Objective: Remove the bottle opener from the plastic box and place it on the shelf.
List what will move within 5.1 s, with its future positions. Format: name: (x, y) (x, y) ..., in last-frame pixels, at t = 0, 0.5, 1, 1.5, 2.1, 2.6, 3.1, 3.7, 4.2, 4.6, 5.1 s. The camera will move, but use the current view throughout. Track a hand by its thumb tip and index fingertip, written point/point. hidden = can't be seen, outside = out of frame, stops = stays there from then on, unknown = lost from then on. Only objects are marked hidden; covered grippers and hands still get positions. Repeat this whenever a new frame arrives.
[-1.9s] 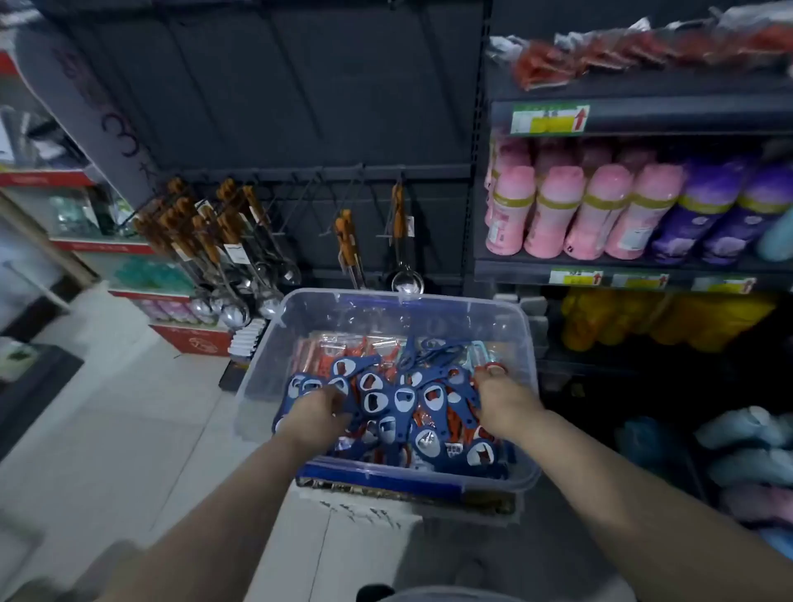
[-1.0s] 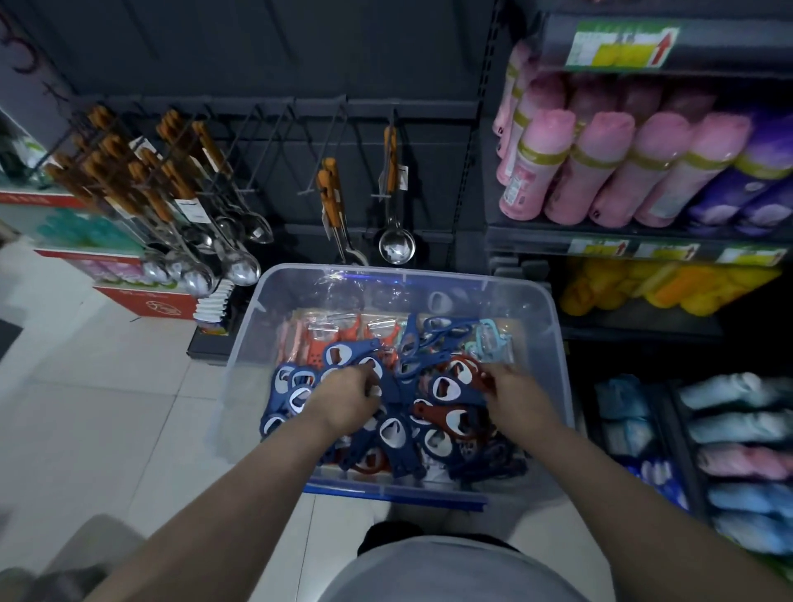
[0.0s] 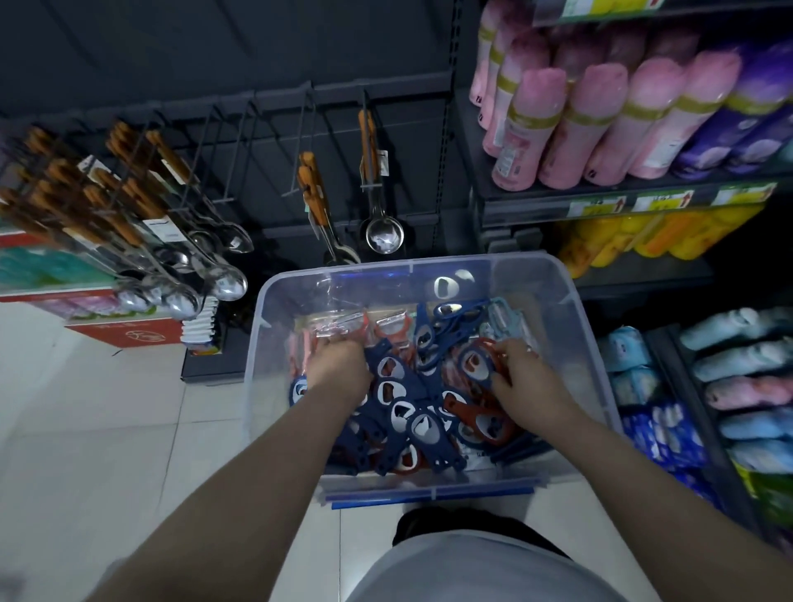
bunch of blue bottle openers: (373, 355) (393, 378) (524, 317) outside outside outside stops
bunch of blue and red bottle openers: (478, 362) (469, 362) (621, 342) outside outside outside outside outside stops
left hand: (356, 369)/(357, 343) (398, 386)/(389, 363) (515, 311)/(514, 296) outside outside outside outside (701, 364)/(689, 348) (395, 365)/(396, 354) (384, 365)/(385, 364) (428, 356)/(415, 336)
right hand: (494, 370)/(491, 345) (478, 371)/(477, 340) (635, 359)/(635, 319) outside outside outside outside outside (537, 365)/(521, 347) (477, 367)/(492, 329) (500, 343)/(502, 336)

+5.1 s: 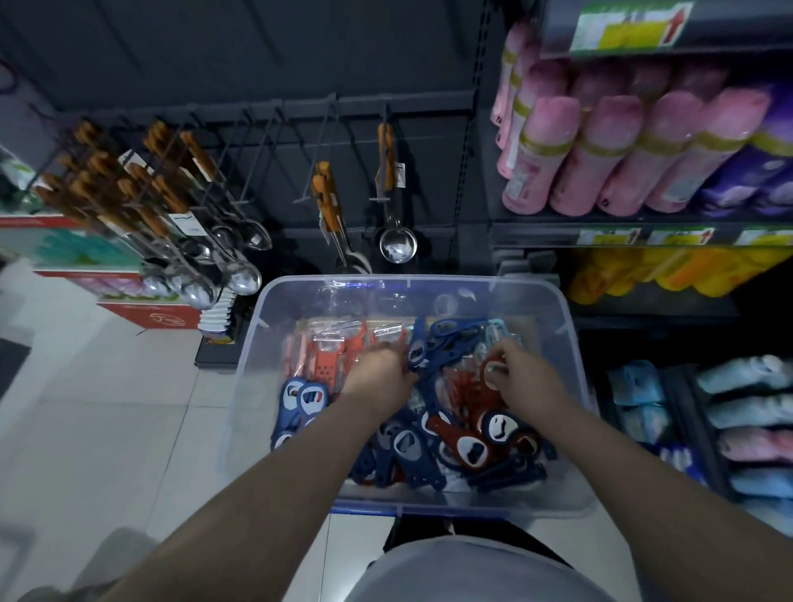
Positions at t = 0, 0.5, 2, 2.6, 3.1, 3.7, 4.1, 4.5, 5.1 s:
bunch of blue bottle openers: (413, 361) (412, 342) (432, 351) outside outside outside outside stops
red bottle opener: (493, 372) (498, 368) (513, 384) outside outside outside outside stops
left hand: (415, 371)/(406, 350) (412, 338)/(407, 343) (421, 347)/(424, 334) outside outside outside outside (625, 373)/(627, 354) (388, 377)/(393, 366)
right hand: (488, 367)/(491, 360) (492, 364)/(493, 348) (510, 389)/(517, 357) outside outside outside outside outside/(773, 402) (505, 400)/(489, 375)

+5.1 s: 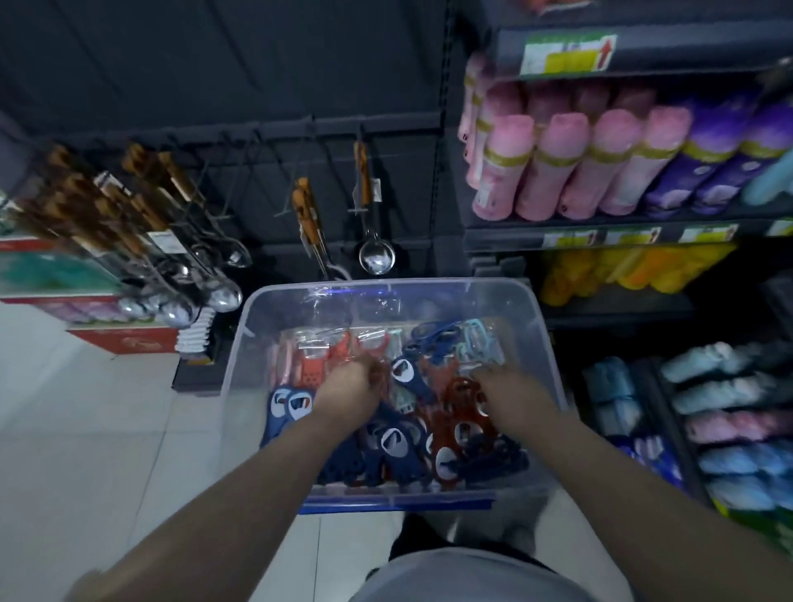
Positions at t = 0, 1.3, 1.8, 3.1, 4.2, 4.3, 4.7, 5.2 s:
bunch of blue bottle openers: hidden (398, 326) (433, 338) outside outside outside stops
bunch of red bottle openers: hidden (468, 367) (468, 360) outside outside outside stops
left hand: (375, 377)/(379, 367) (385, 338)/(395, 314) (410, 343)/(414, 340) outside outside outside (717, 362)/(708, 335) (371, 374)/(371, 355)
right hand: (486, 391)/(471, 370) (464, 362)/(463, 350) (476, 358)/(462, 329) outside outside outside outside (491, 379)/(471, 358)

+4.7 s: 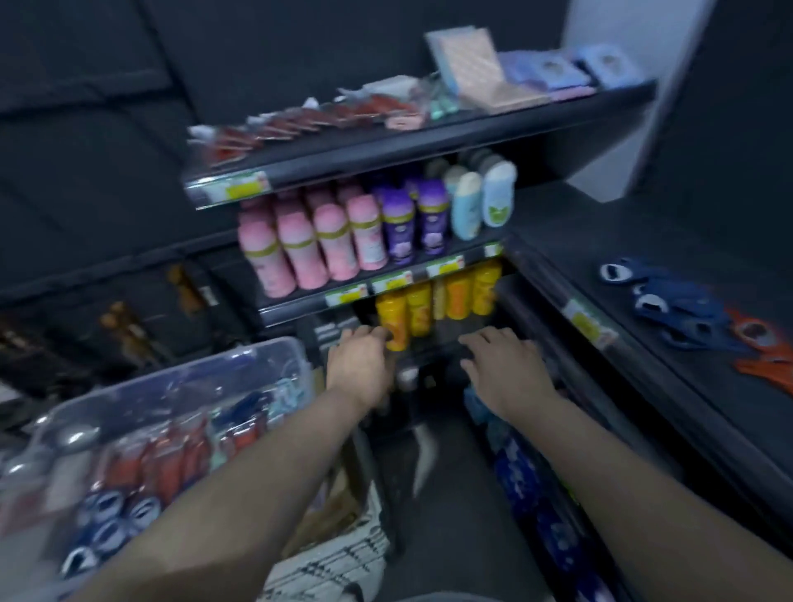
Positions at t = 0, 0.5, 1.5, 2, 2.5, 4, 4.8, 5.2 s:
bunch of blue bottle openers: hidden hidden (208, 502) (184, 425) (366, 341) (730, 300) stops
bunch of red bottle openers: hidden hidden (201, 473) (163, 415) (391, 357) (753, 321) (752, 354) (752, 354)
left hand: (390, 354)/(389, 337) (158, 448)/(166, 432) (194, 509)/(193, 488) (169, 430)/(168, 422) (360, 342)/(364, 325) (719, 271)/(731, 259) (362, 386)/(368, 375) (173, 450)/(179, 450)
right hand: (461, 354)/(459, 330) (256, 420)/(247, 408) (233, 487)/(230, 464) (220, 418)/(216, 410) (442, 354)/(438, 334) (779, 325)/(785, 303) (448, 399)/(444, 380) (268, 432)/(266, 418)

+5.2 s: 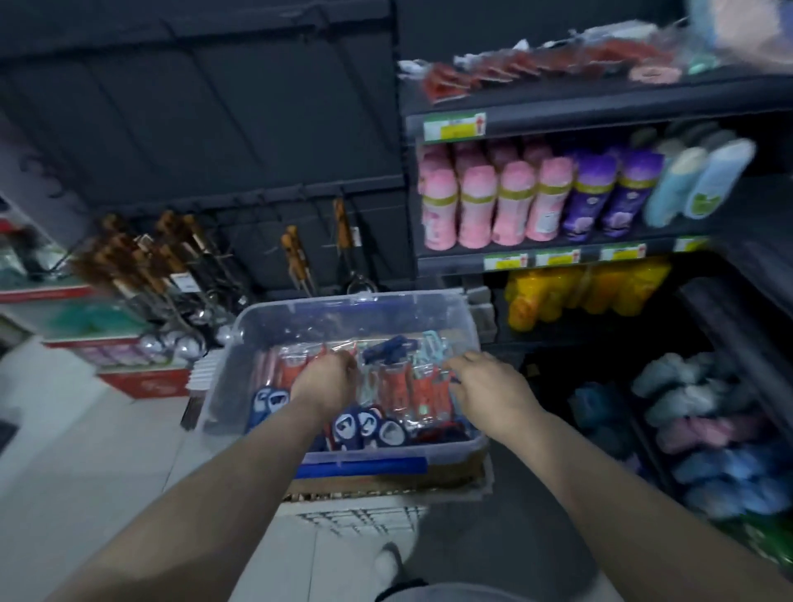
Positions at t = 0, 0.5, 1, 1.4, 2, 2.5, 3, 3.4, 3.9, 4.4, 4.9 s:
bunch of blue bottle openers: hidden hidden (350, 414) (325, 390) (383, 327) (758, 357) outside outside outside outside outside
bunch of red bottle openers: hidden hidden (405, 407) (371, 431) (422, 354) outside outside outside outside outside outside
left hand: (352, 371)/(353, 372) (334, 403)/(338, 400) (341, 429)/(344, 407) (305, 395)/(305, 390) (374, 331)/(380, 328) (728, 359)/(735, 352) outside outside outside outside (463, 350)/(473, 334)
right hand: (453, 379)/(446, 365) (438, 421)/(432, 409) (414, 410)/(414, 395) (386, 437)/(383, 425) (423, 355)/(427, 330) outside outside outside outside outside (551, 362)/(542, 338)

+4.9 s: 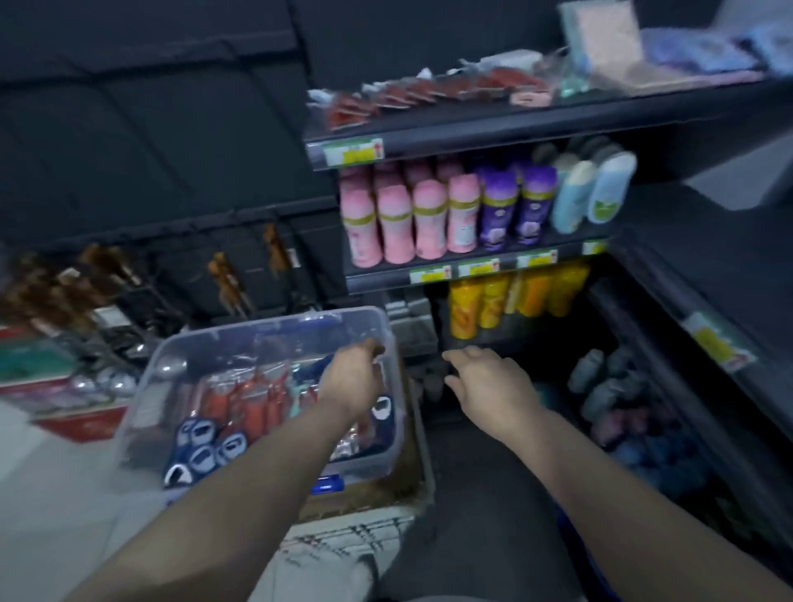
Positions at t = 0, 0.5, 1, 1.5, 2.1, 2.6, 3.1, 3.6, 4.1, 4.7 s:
blue bottle opener: hidden hidden hidden (297, 421) (287, 422) (292, 405) (564, 340) outside outside outside
bunch of blue bottle openers: hidden hidden (349, 418) (337, 431) (308, 396) (314, 376) (623, 380) outside outside outside
left hand: (372, 365)/(384, 348) (287, 390)/(299, 388) (321, 451)/(318, 445) (293, 425)/(290, 425) (289, 445)/(285, 427) (298, 414)/(304, 408) (553, 343)/(553, 337) outside outside (593, 353)/(608, 343)
right hand: (447, 369)/(443, 347) (366, 398)/(363, 391) (356, 405)/(348, 407) (351, 443)/(349, 431) (327, 402)/(324, 396) (336, 376)/(334, 368) (638, 377)/(631, 354) outside outside (672, 373)/(661, 350)

